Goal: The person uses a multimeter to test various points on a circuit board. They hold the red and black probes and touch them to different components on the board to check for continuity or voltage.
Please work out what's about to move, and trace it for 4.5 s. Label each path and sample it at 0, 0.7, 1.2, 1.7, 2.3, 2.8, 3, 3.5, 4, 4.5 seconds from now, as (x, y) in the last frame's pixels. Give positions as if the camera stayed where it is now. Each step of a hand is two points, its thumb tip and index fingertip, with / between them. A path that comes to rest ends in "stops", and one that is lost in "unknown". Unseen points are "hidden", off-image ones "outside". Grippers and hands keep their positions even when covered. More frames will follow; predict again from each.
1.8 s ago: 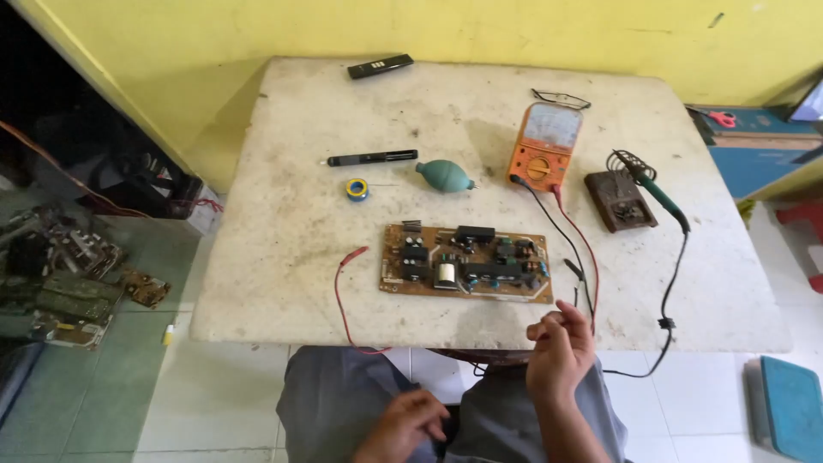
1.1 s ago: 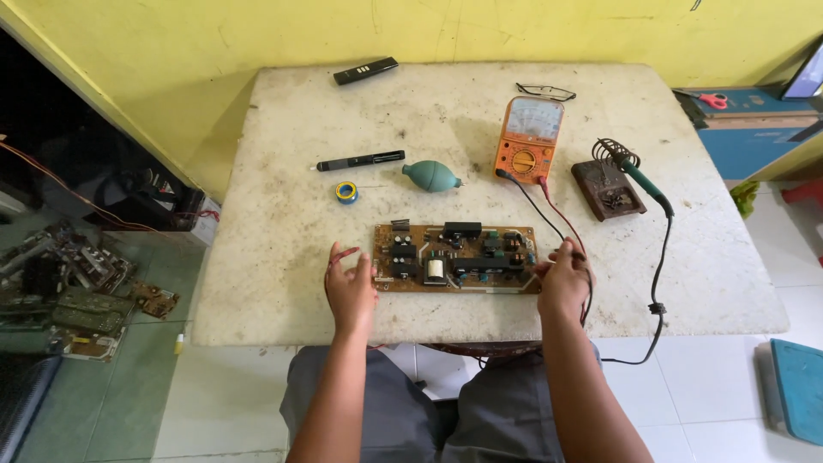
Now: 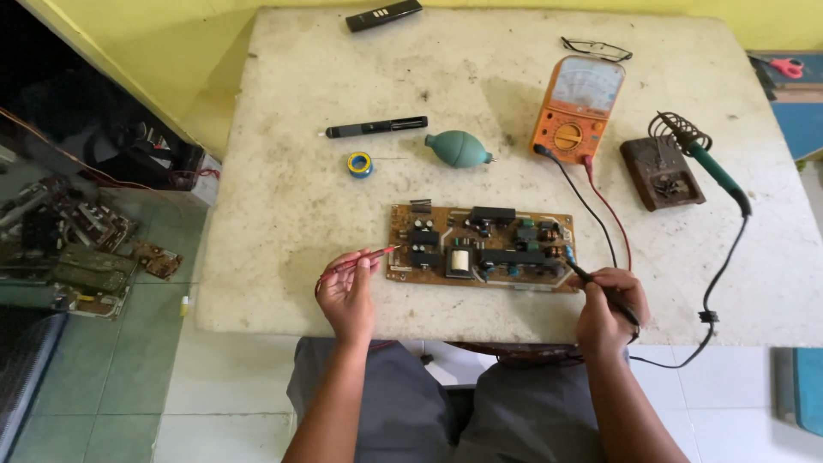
red multimeter probe: (366, 257) (443, 289) (455, 292) (459, 295) stops
black multimeter probe: (595, 286) (556, 299) (542, 304) (528, 306) (524, 305) (524, 305) (524, 305) (525, 305) (526, 309) (517, 310)
left hand: (365, 260)/(358, 254) (453, 291)/(450, 290) (473, 289)/(469, 283) (475, 293)/(476, 287) (474, 292)/(476, 287) (475, 293)/(474, 287) (474, 292)/(474, 287) (475, 292)/(474, 287) (473, 299)/(471, 294) (470, 298)/(468, 294)
right hand: (588, 283)/(596, 283) (548, 298)/(549, 296) (528, 298)/(541, 303) (510, 300)/(520, 305) (508, 300)/(515, 305) (506, 301)/(515, 305) (507, 301)/(515, 306) (505, 301)/(514, 306) (512, 307)/(514, 309) (504, 305)/(506, 308)

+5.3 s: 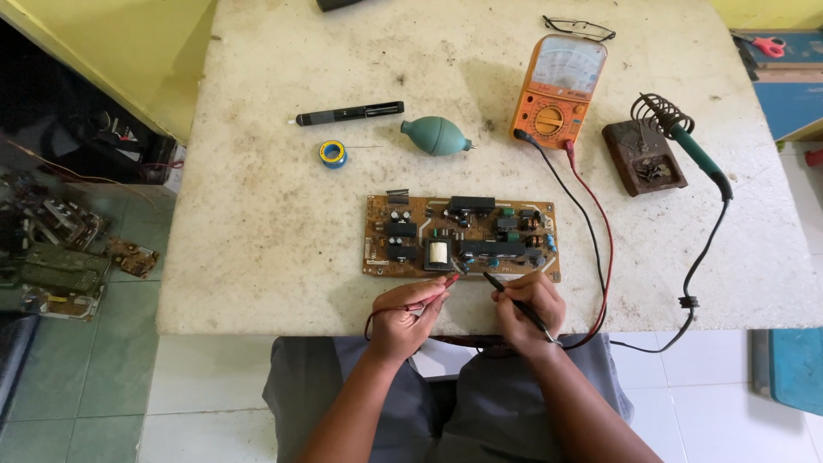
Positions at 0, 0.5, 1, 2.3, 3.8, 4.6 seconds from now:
red multimeter probe: (435, 292) (435, 291) (435, 291) (435, 290) (439, 285) (410, 318)
black multimeter probe: (514, 300) (509, 296) (508, 297) (501, 293) (502, 296) (532, 320)
left hand: (448, 291)/(446, 290) (447, 290)/(447, 288) (447, 290)/(448, 287) (449, 288)/(451, 284) (450, 283)/(451, 279) (426, 317)/(421, 314)
right hand: (505, 290)/(510, 298) (496, 287)/(501, 292) (492, 289)/(497, 294) (487, 288)/(488, 292) (488, 289)/(491, 293) (525, 317)/(533, 326)

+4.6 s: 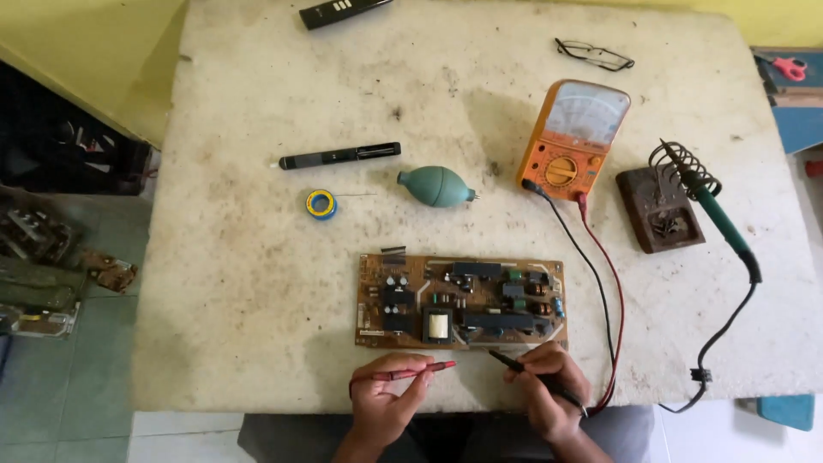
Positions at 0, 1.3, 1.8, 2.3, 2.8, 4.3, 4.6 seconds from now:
red multimeter probe: (414, 372) (410, 396) (379, 335) (333, 304) (329, 358) (404, 311) (395, 313)
black multimeter probe: (530, 373) (529, 394) (619, 353) (581, 321) (579, 313) (490, 314) (483, 322)
brown circuit board: (462, 302) (462, 302) (462, 302) (462, 302) (463, 288) (452, 323) (452, 323)
left hand: (430, 371)/(425, 367) (425, 394)/(422, 390) (387, 337)/(387, 335) (346, 298)/(360, 289) (341, 306)/(354, 303) (416, 309)/(413, 301) (404, 309)/(398, 305)
right hand: (524, 370)/(531, 379) (523, 395)/(530, 399) (608, 327)/(586, 332) (569, 318)/(558, 303) (560, 318)/(544, 310) (469, 316)/(480, 317) (465, 320)/(469, 325)

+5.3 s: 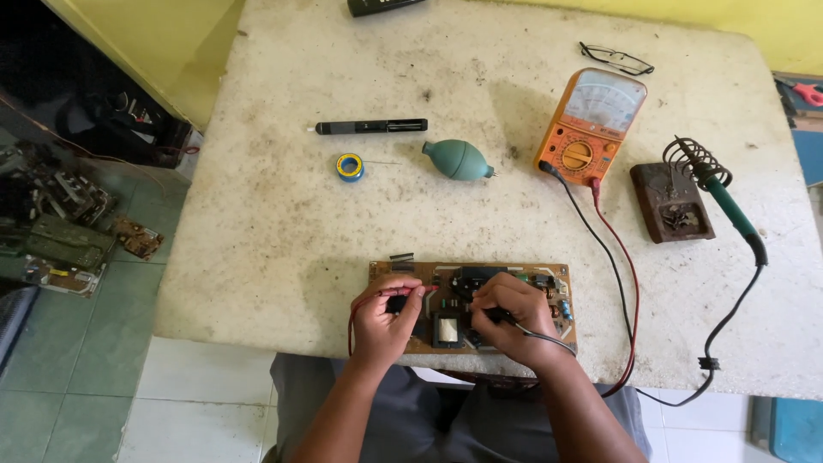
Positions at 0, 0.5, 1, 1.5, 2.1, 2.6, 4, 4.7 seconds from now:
red multimeter probe: (406, 292) (410, 291) (409, 289) (411, 290) (412, 289) (394, 277) stops
left hand: (422, 286)/(419, 285) (422, 286)/(421, 285) (423, 286)/(422, 284) (422, 286)/(421, 284) (424, 285)/(424, 282) (401, 275)/(400, 272) stops

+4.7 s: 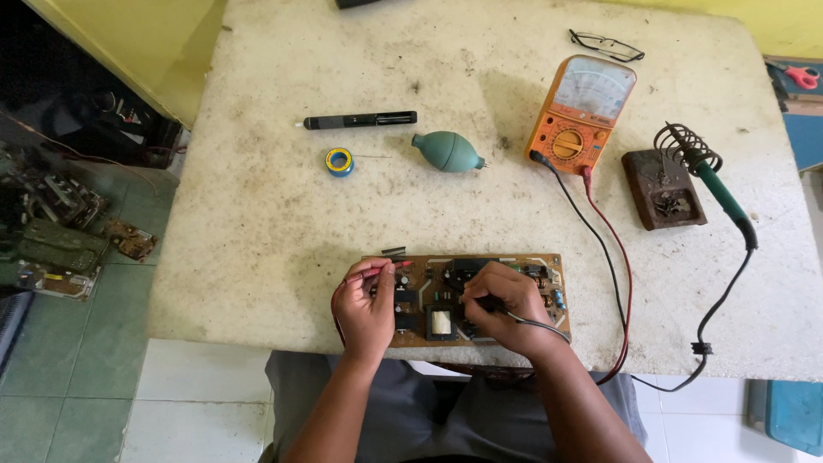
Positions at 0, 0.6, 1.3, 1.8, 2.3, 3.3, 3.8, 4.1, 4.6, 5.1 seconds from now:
black multimeter probe: (489, 304) (488, 302) (488, 304) (489, 303) (489, 304) (488, 303) (496, 301) (507, 298) (499, 296) (500, 295)
right hand: (462, 298)/(470, 303) (463, 299)/(470, 302) (464, 298)/(470, 302) (464, 298)/(469, 300) (463, 299)/(470, 303) (463, 298)/(469, 303) (468, 297)/(474, 300) (485, 296)/(487, 299) stops

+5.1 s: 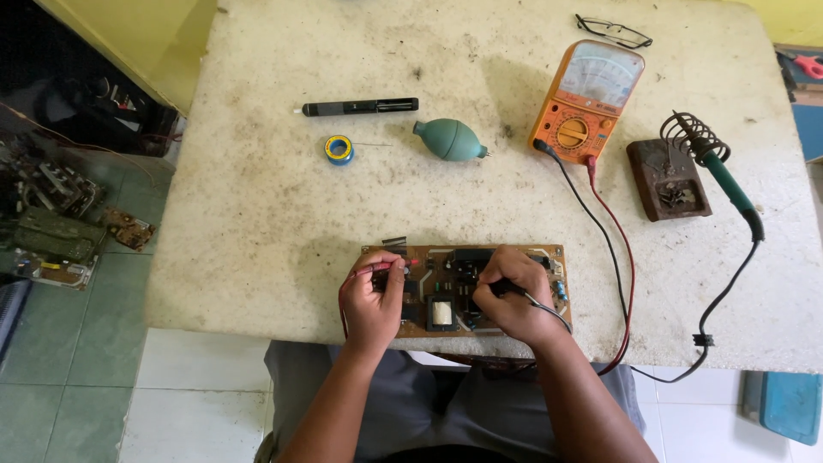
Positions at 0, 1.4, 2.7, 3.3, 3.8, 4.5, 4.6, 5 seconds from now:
red multimeter probe: (388, 265) (388, 266) (379, 257) stops
black multimeter probe: (502, 286) (501, 285) (501, 286) (501, 287) (520, 290) (533, 284) stops
left hand: (400, 259)/(398, 258) (399, 259)/(399, 259) (389, 254)/(389, 254) (382, 251)/(379, 250) stops
right hand: (482, 285)/(484, 286) (481, 284)/(485, 286) (482, 285)/(484, 288) (481, 285)/(483, 287) (502, 286)/(506, 288) (512, 285)/(523, 284) (513, 285)/(522, 290) (511, 286)/(516, 290)

